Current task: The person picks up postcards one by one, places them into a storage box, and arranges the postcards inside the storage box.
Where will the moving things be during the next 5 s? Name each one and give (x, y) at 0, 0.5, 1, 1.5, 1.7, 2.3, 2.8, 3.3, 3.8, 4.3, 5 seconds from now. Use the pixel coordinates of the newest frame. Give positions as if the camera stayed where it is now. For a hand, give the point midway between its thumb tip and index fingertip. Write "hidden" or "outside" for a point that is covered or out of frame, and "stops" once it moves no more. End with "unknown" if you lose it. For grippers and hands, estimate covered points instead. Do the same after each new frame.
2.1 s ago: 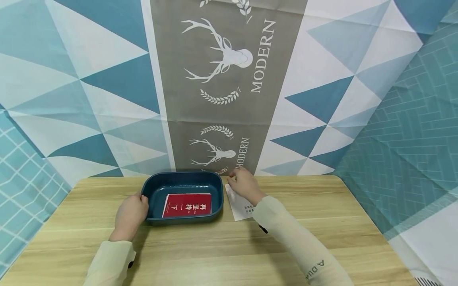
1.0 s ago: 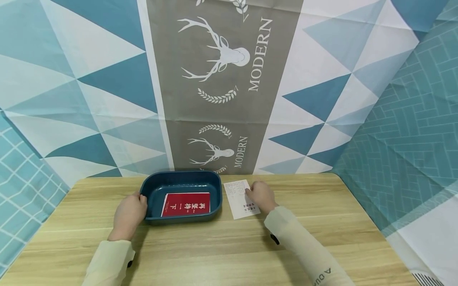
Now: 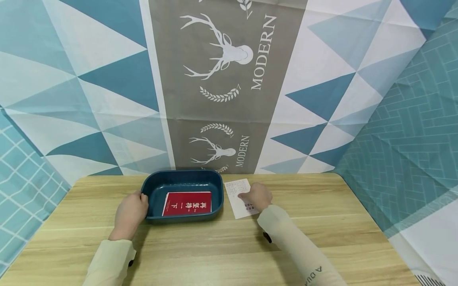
white postcard: (243, 199) (243, 198) (246, 197) (254, 195) (257, 195) (249, 193) (244, 191) (239, 191) (233, 190) (227, 191) (219, 191)
right hand: (242, 198) (243, 195) (251, 187) (255, 182) (255, 181) (242, 178) (236, 177) (231, 177) (225, 177) (219, 177) (211, 178)

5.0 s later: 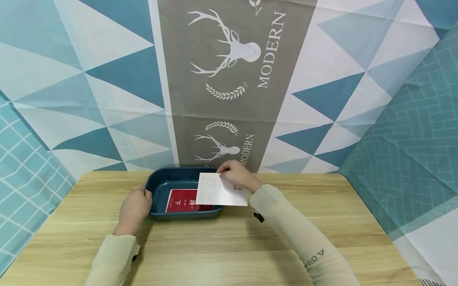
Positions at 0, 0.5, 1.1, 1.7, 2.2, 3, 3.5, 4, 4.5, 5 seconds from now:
white postcard: (223, 189) (215, 188) (207, 187) (199, 188) (195, 193) (190, 200) stops
right hand: (214, 176) (206, 175) (199, 174) (191, 174) (187, 180) (181, 193) (183, 194) (183, 194) (184, 193) (186, 190)

